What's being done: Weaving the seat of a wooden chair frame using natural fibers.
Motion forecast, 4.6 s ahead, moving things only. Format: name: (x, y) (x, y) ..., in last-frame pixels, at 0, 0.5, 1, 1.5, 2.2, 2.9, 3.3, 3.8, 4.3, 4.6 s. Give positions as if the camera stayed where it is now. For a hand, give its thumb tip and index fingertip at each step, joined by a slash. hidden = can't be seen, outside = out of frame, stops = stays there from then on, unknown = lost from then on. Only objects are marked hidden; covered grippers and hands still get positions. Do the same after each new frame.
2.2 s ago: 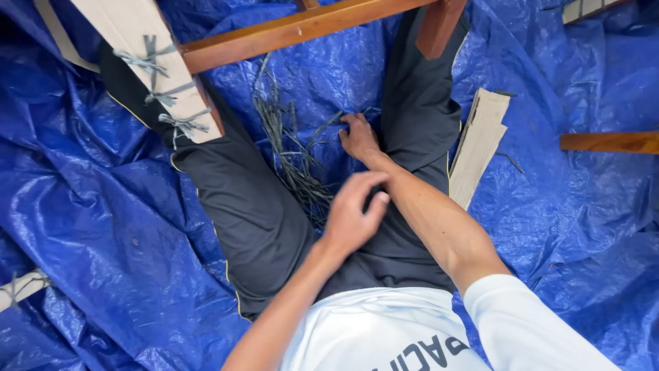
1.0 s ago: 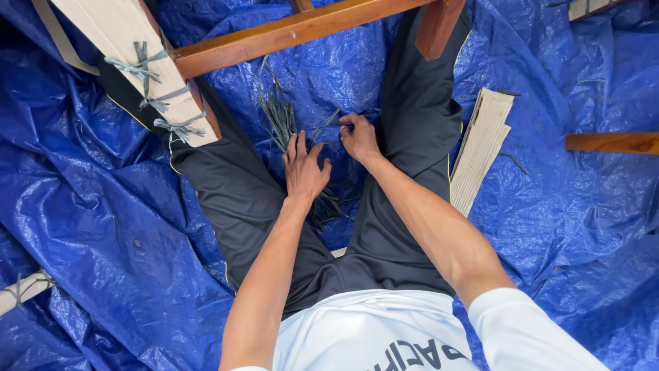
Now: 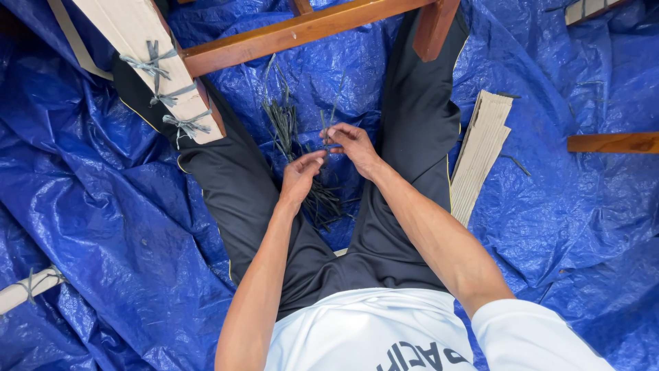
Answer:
grey-green fiber strand: (327, 136) (326, 138) (298, 58) (189, 26) outside outside outside hidden hidden hidden
left hand: (320, 160)/(325, 153) (331, 171)/(336, 168) (298, 158)/(301, 151) (78, 85)/(86, 70) outside outside outside outside outside outside
right hand: (331, 130)/(324, 134) (329, 131)/(324, 131) (299, 73)/(299, 75) outside outside outside outside outside outside outside

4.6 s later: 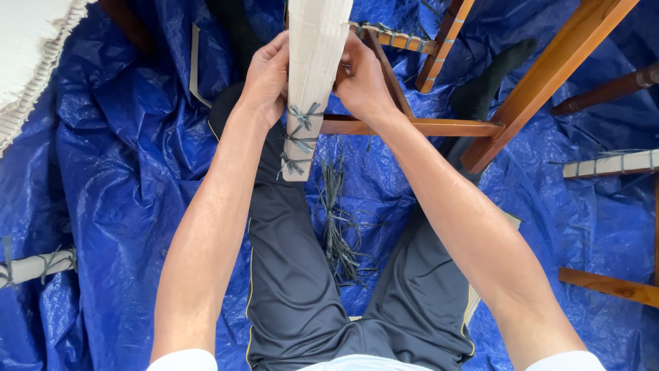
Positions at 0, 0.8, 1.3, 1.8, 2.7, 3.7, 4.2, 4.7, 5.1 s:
grey-green fiber strand: hidden (275, 74) (283, 74) (280, 71) (282, 71) (272, 97) (301, 83) stops
left hand: (300, 37)/(313, 31) (250, 74)/(240, 63) (292, 123)/(290, 112) (241, 90)/(229, 80) (242, 64)/(252, 66) (325, 109)/(310, 111) (248, 46)/(258, 28) (296, 91)/(297, 68) (287, 71)/(285, 78)
right hand: (324, 62)/(321, 38) (349, 100)/(337, 80) (304, 88)/(298, 71) (312, 76)/(313, 76) (317, 86)/(317, 84) (300, 106)/(298, 95) (292, 87)/(293, 85) (305, 68)/(301, 82) (313, 88)/(300, 79)

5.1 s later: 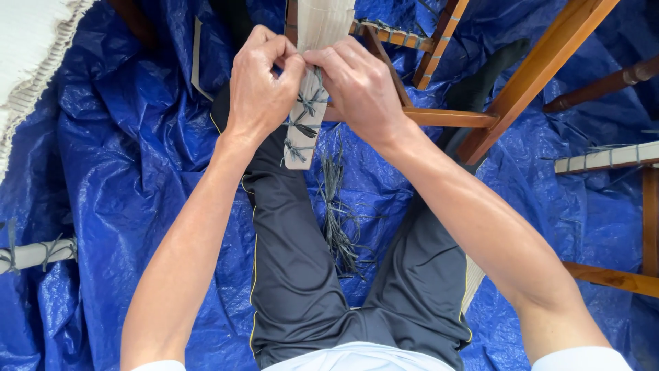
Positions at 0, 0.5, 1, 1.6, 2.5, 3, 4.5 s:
left hand: (297, 55)/(294, 62) (276, 45)/(293, 58) (270, 46)/(283, 53) (301, 56)/(304, 56) (292, 49)/(284, 36) (301, 73)/(300, 61) (271, 75)/(267, 67)
right hand: (322, 70)/(311, 59) (323, 69)/(330, 66) (345, 64)/(350, 66) (309, 72)/(309, 56) (304, 73)/(307, 66) (312, 76)/(308, 66) (366, 134)/(368, 134)

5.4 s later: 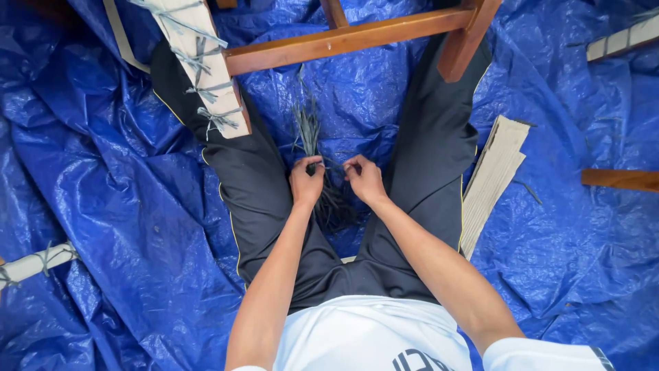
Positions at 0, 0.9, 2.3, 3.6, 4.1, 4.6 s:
grey-green fiber strand: hidden (325, 168) (358, 150) (341, 156) (338, 157) (336, 157)
right hand: (348, 165)/(346, 165) (326, 182)/(322, 181) (358, 153)/(354, 153) (343, 157)/(338, 157) (340, 160)/(335, 159) (338, 161)/(333, 160)

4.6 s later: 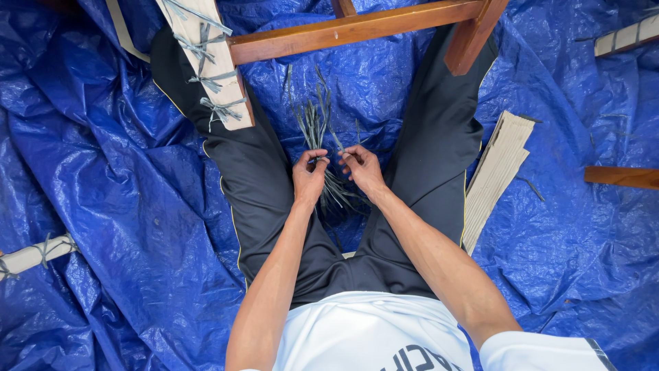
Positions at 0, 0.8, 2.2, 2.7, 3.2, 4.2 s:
bundle of grey-green fiber strands: (317, 161) (324, 155) stops

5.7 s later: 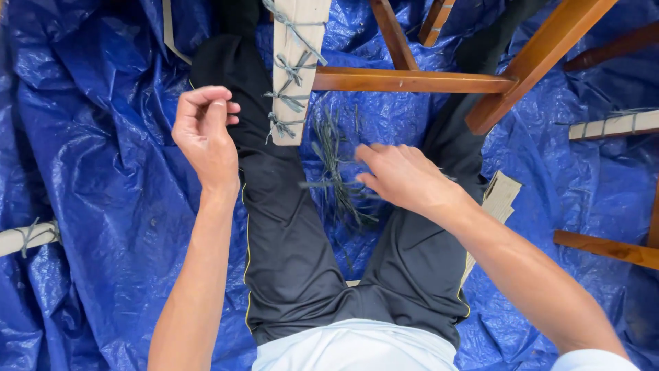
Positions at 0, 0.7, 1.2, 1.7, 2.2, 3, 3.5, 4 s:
grey-green fiber strand: (355, 184) (383, 20) outside outside outside outside outside outside
left hand: (220, 95)/(222, 93) outside unknown
right hand: (358, 175)/(362, 163) outside outside outside unknown

